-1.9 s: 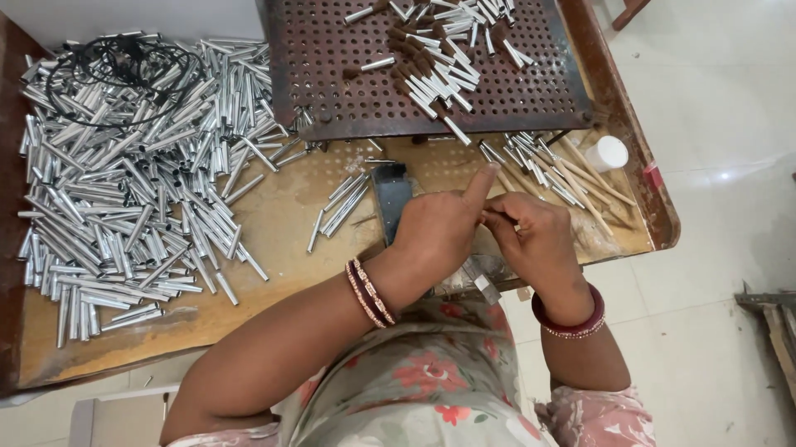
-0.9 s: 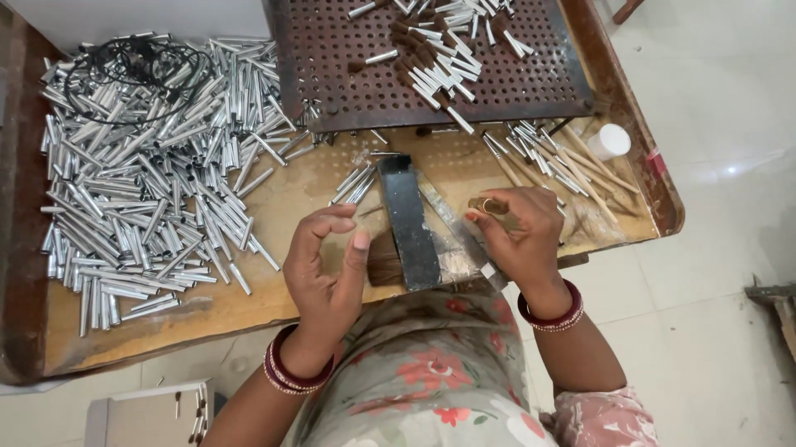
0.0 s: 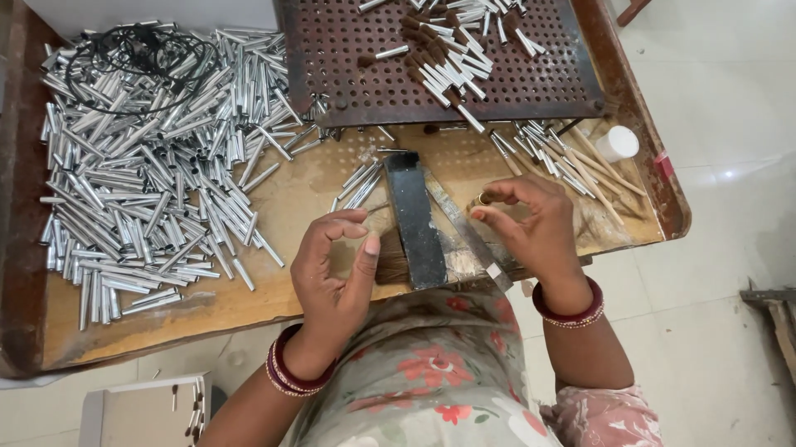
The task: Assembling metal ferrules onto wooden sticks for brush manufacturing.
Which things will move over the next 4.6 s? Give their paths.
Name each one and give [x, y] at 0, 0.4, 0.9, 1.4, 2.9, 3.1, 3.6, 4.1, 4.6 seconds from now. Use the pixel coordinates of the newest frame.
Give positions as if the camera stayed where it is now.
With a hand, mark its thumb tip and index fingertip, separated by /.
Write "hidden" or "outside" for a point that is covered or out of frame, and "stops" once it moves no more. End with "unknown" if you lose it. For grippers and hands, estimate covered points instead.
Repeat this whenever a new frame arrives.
brown bristle tuft: [485, 199] [484, 199] [488, 271] [469, 280] [468, 282] [479, 287] [472, 301] [469, 301] [465, 301]
silver metal ferrule: hidden hidden hidden hidden [444, 272] [460, 313] [451, 299] [446, 306] [440, 302]
left hand: [370, 239]/[359, 232] [378, 244]/[364, 235] [474, 275]/[472, 268] [448, 285]/[444, 288] [430, 294]/[445, 266] [457, 316]/[459, 308] [429, 299]/[427, 288] [426, 305]/[425, 296] [420, 305]/[419, 297]
right hand: [470, 212]/[487, 193] [482, 198]/[490, 197] [515, 269]/[505, 262] [504, 290]/[505, 277] [495, 282]/[492, 271] [493, 283]/[490, 276] [490, 295]/[480, 287] [455, 313]/[469, 295] [492, 383]/[507, 279]

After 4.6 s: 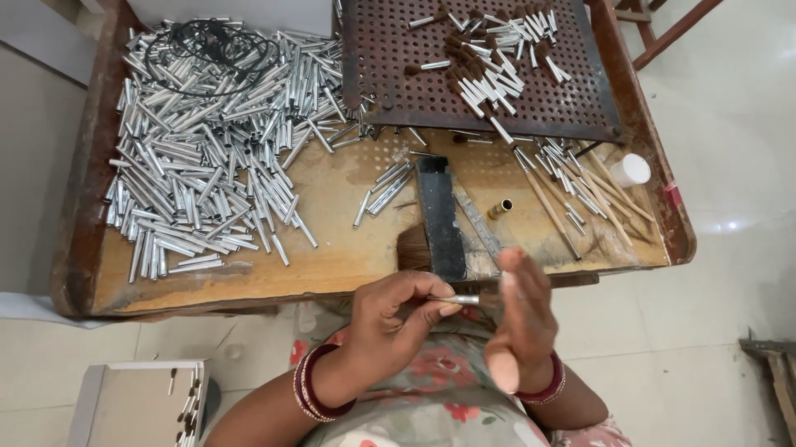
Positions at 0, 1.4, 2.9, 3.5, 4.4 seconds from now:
brown bristle tuft: [488, 300] hidden hidden [465, 301] hidden
silver metal ferrule: [463, 299] [407, 244] [477, 311] [482, 315] [474, 301]
metal-tipped wooden stick: [547, 204] [525, 197] [548, 205] stops
left hand: [444, 301]/[444, 293] [403, 253]/[409, 248] [460, 305]/[466, 296] [415, 271]/[433, 268] [461, 329]/[448, 243]
right hand: [512, 376]/[534, 279] [538, 215]/[550, 214] [477, 323]/[481, 304] [474, 329]/[476, 315] [479, 311]/[482, 295]

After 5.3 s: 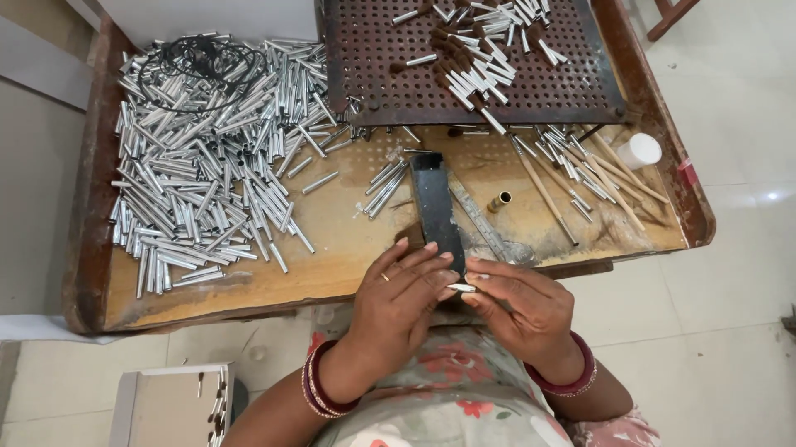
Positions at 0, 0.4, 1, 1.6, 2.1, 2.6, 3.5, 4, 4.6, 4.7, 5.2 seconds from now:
small brass cup: [499, 201] [499, 201] [499, 201] [499, 201] [499, 201] [499, 201] [499, 201] [499, 201] [499, 201] [511, 203] [516, 206]
brown bristle tuft: hidden hidden [465, 274] [457, 284] [443, 286] [430, 287] [489, 291] [508, 209] [516, 198] [516, 199] [522, 210]
left hand: [437, 293]/[450, 274] [434, 295]/[450, 281] [395, 258]/[371, 224] [449, 292]/[447, 290] [422, 284]/[420, 288] [427, 290]/[426, 299] [487, 295]/[485, 302] [501, 220]/[517, 151] [495, 213]/[503, 122] [491, 215]/[489, 144] [372, 232]/[363, 225]
right hand: [468, 293]/[473, 277] [476, 293]/[482, 289] [477, 278]/[476, 268] [481, 287]/[471, 273] [466, 275]/[464, 276] [432, 305]/[438, 280] [493, 295]/[496, 287] [516, 203]/[518, 203] [514, 230]/[558, 167] [503, 215]/[527, 179] [498, 217]/[515, 201]

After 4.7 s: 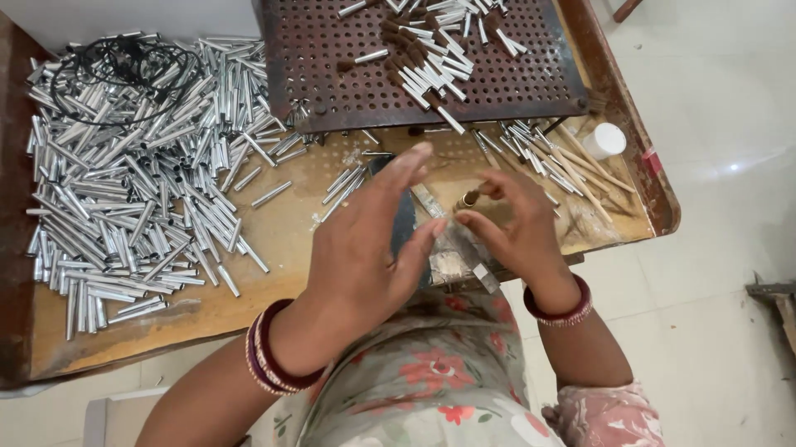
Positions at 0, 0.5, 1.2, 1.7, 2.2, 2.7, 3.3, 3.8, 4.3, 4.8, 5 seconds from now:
small brass cup: [465, 201] [468, 207] [466, 204] [451, 213] stops
brown bristle tuft: [471, 196] [478, 207] [473, 200] [470, 210] [463, 273] [451, 291] [483, 268] [478, 267] [464, 287] [462, 291] [458, 294]
silver metal ferrule: [271, 194] [271, 194] [271, 194] [271, 194] [271, 194] [271, 194] hidden hidden [438, 284] [441, 291] [439, 293]
left hand: [437, 227]/[421, 155] [313, 255]/[303, 248] [313, 251]/[305, 244] [335, 268]/[326, 260] [442, 279]/[443, 260] [436, 290]/[437, 294] [259, 206]/[264, 188] [250, 182]/[243, 163] [444, 299]/[447, 285] [422, 291]/[420, 280] [424, 296]/[420, 283]
right hand: [459, 215]/[481, 173] [455, 216]/[470, 198] [452, 212]/[468, 205] [467, 205]/[473, 203] [494, 266]/[488, 259] [440, 302]/[450, 275] [494, 262]/[499, 254] [482, 267]/[488, 259] [487, 290]/[484, 276] [484, 287]/[473, 281] [475, 290]/[466, 279]

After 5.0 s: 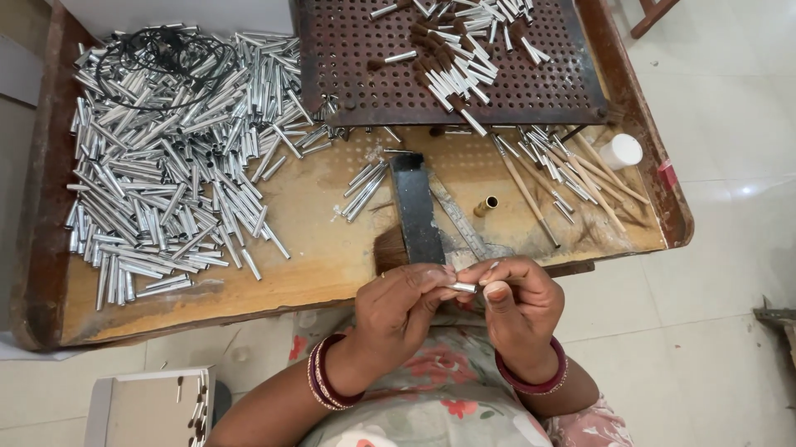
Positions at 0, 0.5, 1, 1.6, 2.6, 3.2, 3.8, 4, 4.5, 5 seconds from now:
brown bristle tuft: [480, 289] hidden hidden hidden hidden hidden hidden [372, 239] [428, 274] hidden
silver metal ferrule: [461, 287] [463, 295] [456, 290] [462, 306] [429, 246] [405, 245] [383, 243] [391, 247] [441, 283] [458, 308]
metal-tipped wooden stick: [527, 195] [527, 195] [527, 195] [527, 195] [524, 178] [547, 251] [457, 276] [458, 274] [541, 198] [541, 198]
left hand: [447, 288]/[445, 274] [444, 292]/[442, 280] [438, 292]/[433, 283] [444, 310]/[448, 296] [405, 235]/[398, 220] [438, 258]/[445, 238] [372, 242]/[377, 237] [381, 249]/[383, 240] [433, 285]/[438, 272] [435, 302]/[440, 297]
right hand: [498, 286]/[488, 277] [473, 310]/[482, 289] [477, 304]/[485, 274] [464, 307]/[473, 289] [532, 195]/[543, 194] [552, 262]/[559, 255] [477, 283]/[487, 279] [478, 283]/[486, 277] [490, 265]/[501, 237] [460, 315]/[470, 299]

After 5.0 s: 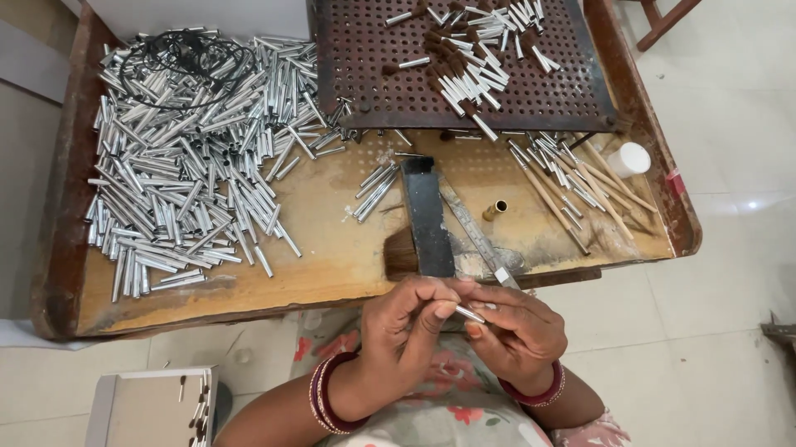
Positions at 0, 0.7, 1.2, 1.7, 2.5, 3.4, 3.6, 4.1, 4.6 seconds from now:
brown bristle tuft: hidden hidden [465, 297] [525, 307] [523, 224] hidden hidden hidden hidden
silver metal ferrule: [469, 313] [458, 334] [476, 308] [547, 310] [540, 233] hidden hidden hidden hidden
brown bristle tuft: hidden hidden hidden hidden hidden hidden hidden [416, 275] [455, 290]
left hand: [447, 305]/[452, 301] [415, 290]/[422, 290] [477, 316]/[481, 313] [494, 347]/[485, 325] [467, 331]/[461, 314] [392, 274]/[352, 218] [373, 282]/[357, 243] [405, 282]/[400, 268] [451, 289]/[441, 297]
right hand: [470, 320]/[480, 305] [459, 343]/[464, 332] [466, 341]/[470, 325] [545, 312]/[550, 305] [552, 242]/[556, 234] [420, 281]/[423, 270] [411, 274]/[416, 271] [425, 266]/[431, 261] [467, 295]/[474, 291]

